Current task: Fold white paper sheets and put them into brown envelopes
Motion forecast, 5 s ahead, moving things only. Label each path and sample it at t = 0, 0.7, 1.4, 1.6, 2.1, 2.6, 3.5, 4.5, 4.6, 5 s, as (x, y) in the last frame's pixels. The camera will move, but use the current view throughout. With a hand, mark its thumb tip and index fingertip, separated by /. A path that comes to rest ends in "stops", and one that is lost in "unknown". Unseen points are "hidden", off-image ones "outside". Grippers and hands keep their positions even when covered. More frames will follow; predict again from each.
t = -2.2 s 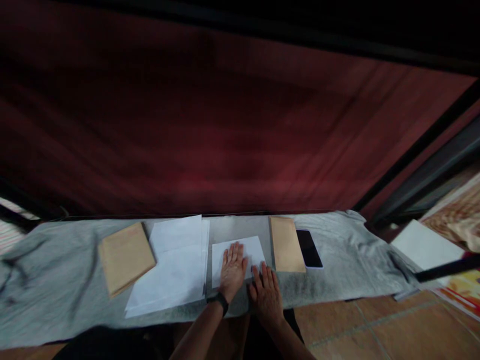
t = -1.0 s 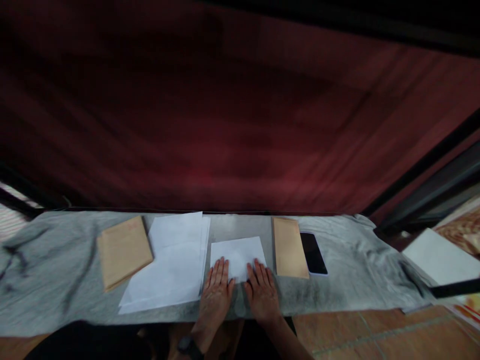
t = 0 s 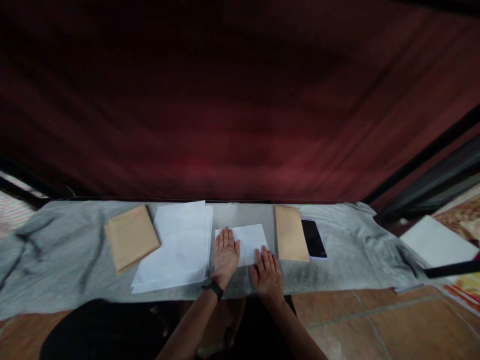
folded white paper sheet: (241, 246) (241, 246) (241, 246) (241, 248) (237, 259) (239, 264) (243, 264) (240, 262) stops
left hand: (237, 244)/(233, 231) (231, 262)/(225, 246) (223, 262)/(223, 257) (226, 268)/(224, 266) (245, 291)/(248, 297) (266, 262)/(265, 249) (245, 247)/(243, 233) (229, 287)/(249, 275) stops
right hand: (253, 268)/(257, 251) (253, 268)/(258, 251) (254, 269)/(258, 251) (254, 271)/(253, 253) (256, 278)/(243, 269) (257, 286)/(246, 275) (258, 289)/(246, 273) (245, 261)/(245, 246) (248, 258)/(250, 242) (256, 255)/(262, 240)

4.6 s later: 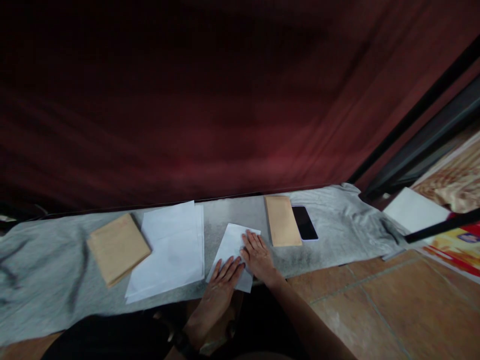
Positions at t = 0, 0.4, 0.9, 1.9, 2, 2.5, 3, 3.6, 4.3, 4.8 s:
folded white paper sheet: (235, 256) (234, 256) (238, 255) (239, 261) (242, 258) (239, 249) (243, 241) (241, 245) stops
left hand: (226, 282)/(245, 267) (224, 283)/(243, 267) (225, 281)/(239, 268) (210, 283)/(226, 269) (216, 274)/(224, 267) (223, 238)/(226, 236) (247, 248)/(250, 236) (247, 265)/(246, 249) (243, 271)/(252, 261) (248, 259)/(249, 243)
right hand: (243, 251)/(243, 236) (250, 247)/(254, 232) (259, 273)/(247, 263) (265, 274)/(251, 266) (265, 270)/(253, 262) (256, 251)/(254, 250) (252, 260)/(248, 263) (263, 267)/(255, 267) (256, 274)/(251, 257) (255, 275)/(252, 257)

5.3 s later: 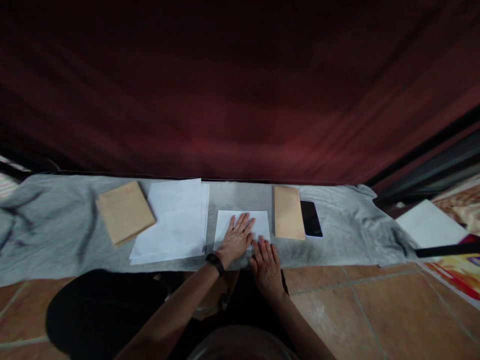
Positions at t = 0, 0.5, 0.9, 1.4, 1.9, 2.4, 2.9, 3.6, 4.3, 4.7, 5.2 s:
left hand: (252, 236)/(255, 222) (249, 233)/(249, 218) (238, 228)/(236, 214) (243, 250)/(248, 236) (237, 249)/(247, 238) (245, 244)/(249, 230) (243, 228)/(242, 213) (237, 229)/(240, 215) (240, 229)/(239, 215) (242, 229)/(239, 215) (246, 234)/(247, 220)
right hand: (252, 260)/(254, 243) (252, 260)/(253, 243) (252, 259)/(254, 242) (254, 256)/(254, 242) (255, 252)/(253, 240) (250, 248)/(250, 233) (248, 248)/(249, 233) (240, 228)/(240, 217) (251, 232)/(258, 218) (255, 245)/(262, 230) (257, 256)/(264, 239)

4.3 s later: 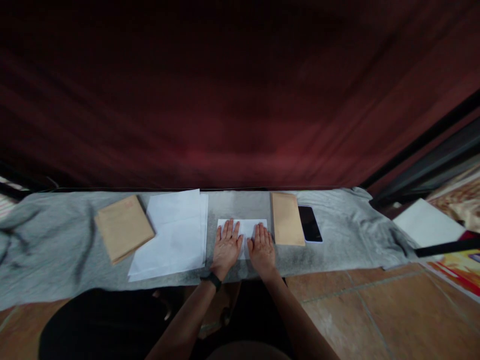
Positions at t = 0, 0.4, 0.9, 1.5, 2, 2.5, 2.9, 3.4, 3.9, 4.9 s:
left hand: (240, 238)/(238, 223) (242, 238)/(238, 223) (246, 242)/(247, 228) (241, 247)/(237, 230) (241, 243)/(236, 227) (249, 238)/(241, 223) (236, 236)/(228, 223) (232, 237)/(227, 223) unknown
right hand: (251, 240)/(258, 226) (255, 254)/(262, 237) (258, 265)/(264, 247) (259, 265)/(264, 247) (259, 265)/(264, 247) (259, 265)/(264, 247) (259, 265)/(264, 247) (241, 262)/(245, 244) (255, 265)/(261, 247) (247, 254)/(254, 237)

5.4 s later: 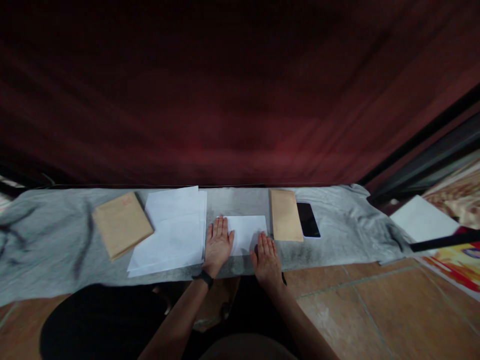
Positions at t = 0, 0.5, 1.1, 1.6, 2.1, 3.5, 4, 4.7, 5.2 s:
folded white paper sheet: (240, 235) (241, 236) (241, 236) (241, 235) (241, 235) (240, 236) (244, 212) (236, 240) (239, 232)
left hand: (232, 234)/(226, 220) (231, 234)/(229, 220) (232, 234)/(229, 220) (242, 241)/(241, 226) (237, 247)/(231, 231) (236, 265)/(240, 248) (229, 254)/(223, 234) (220, 263)/(227, 253) (221, 241)/(221, 234)
right hand: (252, 252)/(259, 234) (243, 238)/(247, 224) (253, 248)/(261, 232) (255, 256)/(264, 238) (255, 256)/(263, 239) (263, 245)/(264, 248) (266, 232)/(262, 228) (260, 259)/(253, 254) (258, 243)/(255, 236)

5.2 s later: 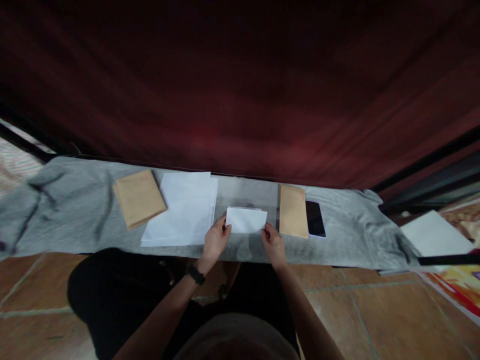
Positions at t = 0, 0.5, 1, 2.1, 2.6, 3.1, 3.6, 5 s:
left hand: (229, 226)/(229, 219) (231, 225)/(232, 211) (234, 230)/(245, 220) (230, 235)/(241, 223) (258, 246)/(259, 230) (244, 245)/(239, 226) (239, 244)/(235, 226) (258, 237)/(258, 223)
right hand: (264, 232)/(261, 226) (262, 228)/(263, 218) (261, 228)/(263, 218) (257, 244)/(259, 229) (260, 246)/(259, 230) (258, 244)/(260, 230) (249, 240)/(249, 225) (258, 239)/(258, 224)

